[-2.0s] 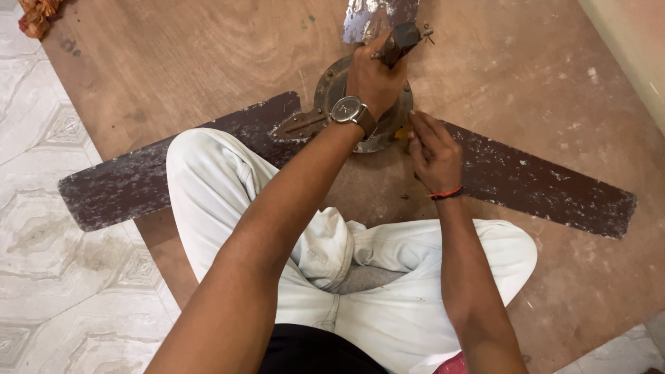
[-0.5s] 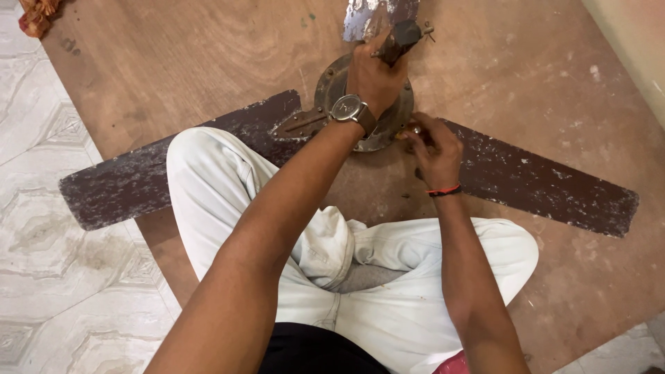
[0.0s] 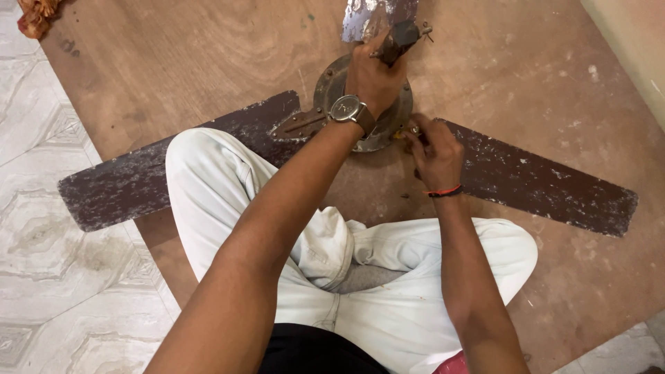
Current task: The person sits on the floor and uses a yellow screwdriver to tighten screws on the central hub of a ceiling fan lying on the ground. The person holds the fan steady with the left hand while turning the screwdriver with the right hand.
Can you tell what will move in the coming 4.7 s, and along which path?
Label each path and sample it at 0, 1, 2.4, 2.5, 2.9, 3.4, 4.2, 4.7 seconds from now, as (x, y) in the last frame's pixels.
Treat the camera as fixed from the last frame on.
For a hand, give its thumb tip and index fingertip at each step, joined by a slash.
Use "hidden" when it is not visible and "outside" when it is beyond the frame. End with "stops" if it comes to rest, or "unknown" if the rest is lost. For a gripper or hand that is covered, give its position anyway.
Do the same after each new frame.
yellow screwdriver: (403, 133) (402, 133) hidden hidden (407, 181) (399, 167) (419, 129) (417, 129)
right hand: (408, 132)/(411, 118) (408, 132)/(410, 121) (427, 133)/(419, 114) (413, 150)/(413, 135) (407, 196)/(408, 182) (394, 178)/(395, 171) (407, 126)/(406, 121) (407, 128)/(406, 120)

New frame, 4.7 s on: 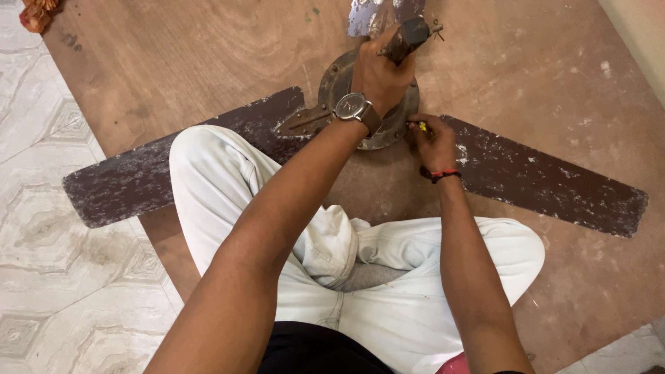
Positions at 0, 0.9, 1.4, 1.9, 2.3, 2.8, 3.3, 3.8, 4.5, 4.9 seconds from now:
yellow screwdriver: (423, 127) (420, 125) (419, 129) (420, 129) (420, 131) (419, 131) (418, 131) (418, 132) (440, 115) (431, 118)
right hand: (412, 125)/(411, 117) (408, 121)/(414, 118) (406, 124)/(416, 113) (407, 125)/(415, 121) (409, 127)/(414, 120) (408, 129)/(414, 116) (406, 129)/(415, 116) (406, 126)/(414, 122) (450, 109)/(455, 93) (440, 112)/(445, 95)

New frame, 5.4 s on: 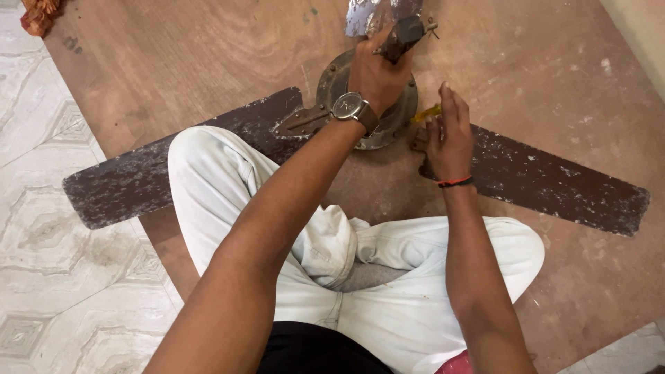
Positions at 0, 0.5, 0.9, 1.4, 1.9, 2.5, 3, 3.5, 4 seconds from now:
right hand: (433, 115)/(443, 87) (434, 114)/(434, 96) (431, 114)/(437, 106) (430, 114)/(434, 110) (429, 115)/(432, 109) (427, 116)/(431, 109) (430, 116)/(434, 108) (427, 116)/(429, 106) (428, 117)/(428, 101)

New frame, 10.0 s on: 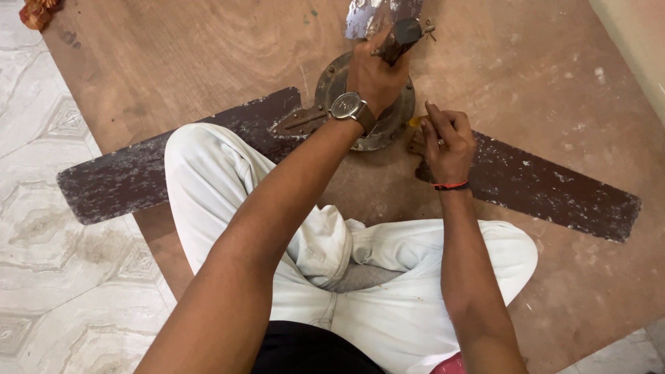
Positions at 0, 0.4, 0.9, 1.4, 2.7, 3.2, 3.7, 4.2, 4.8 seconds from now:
right hand: (428, 121)/(432, 100) (426, 120)/(431, 102) (423, 120)/(431, 107) (419, 119)/(437, 134) (425, 119)/(425, 108) (434, 115)/(435, 99) (423, 121)/(418, 102) (421, 122)/(414, 103) (421, 123)/(414, 107)

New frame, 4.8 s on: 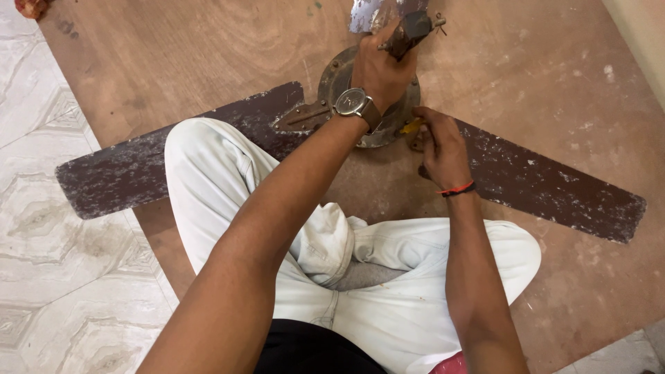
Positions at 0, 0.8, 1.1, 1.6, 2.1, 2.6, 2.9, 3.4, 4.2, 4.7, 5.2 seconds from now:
yellow screwdriver: (412, 127) (408, 129) (444, 120) (458, 128) (444, 117) (439, 119) (434, 120) (430, 121) (449, 116) (436, 123) (425, 131)
left hand: (412, 42)/(413, 29) (410, 42)/(412, 26) (415, 43)/(414, 31) (413, 42)/(410, 35) (413, 43)/(413, 33) (413, 44)/(414, 29) (414, 42)/(412, 30) (415, 43)/(411, 39) (410, 44)/(402, 48) (414, 45)/(404, 50) (406, 42)/(398, 39)
right hand: (424, 126)/(417, 109) (423, 128)/(416, 114) (469, 113)/(472, 97) (450, 124)/(452, 117) (468, 107)/(464, 108) (457, 108)/(456, 107) (453, 109)/(452, 110) (448, 110)/(447, 111) (462, 116)/(464, 112) (452, 118)/(453, 117) (440, 124)/(442, 124)

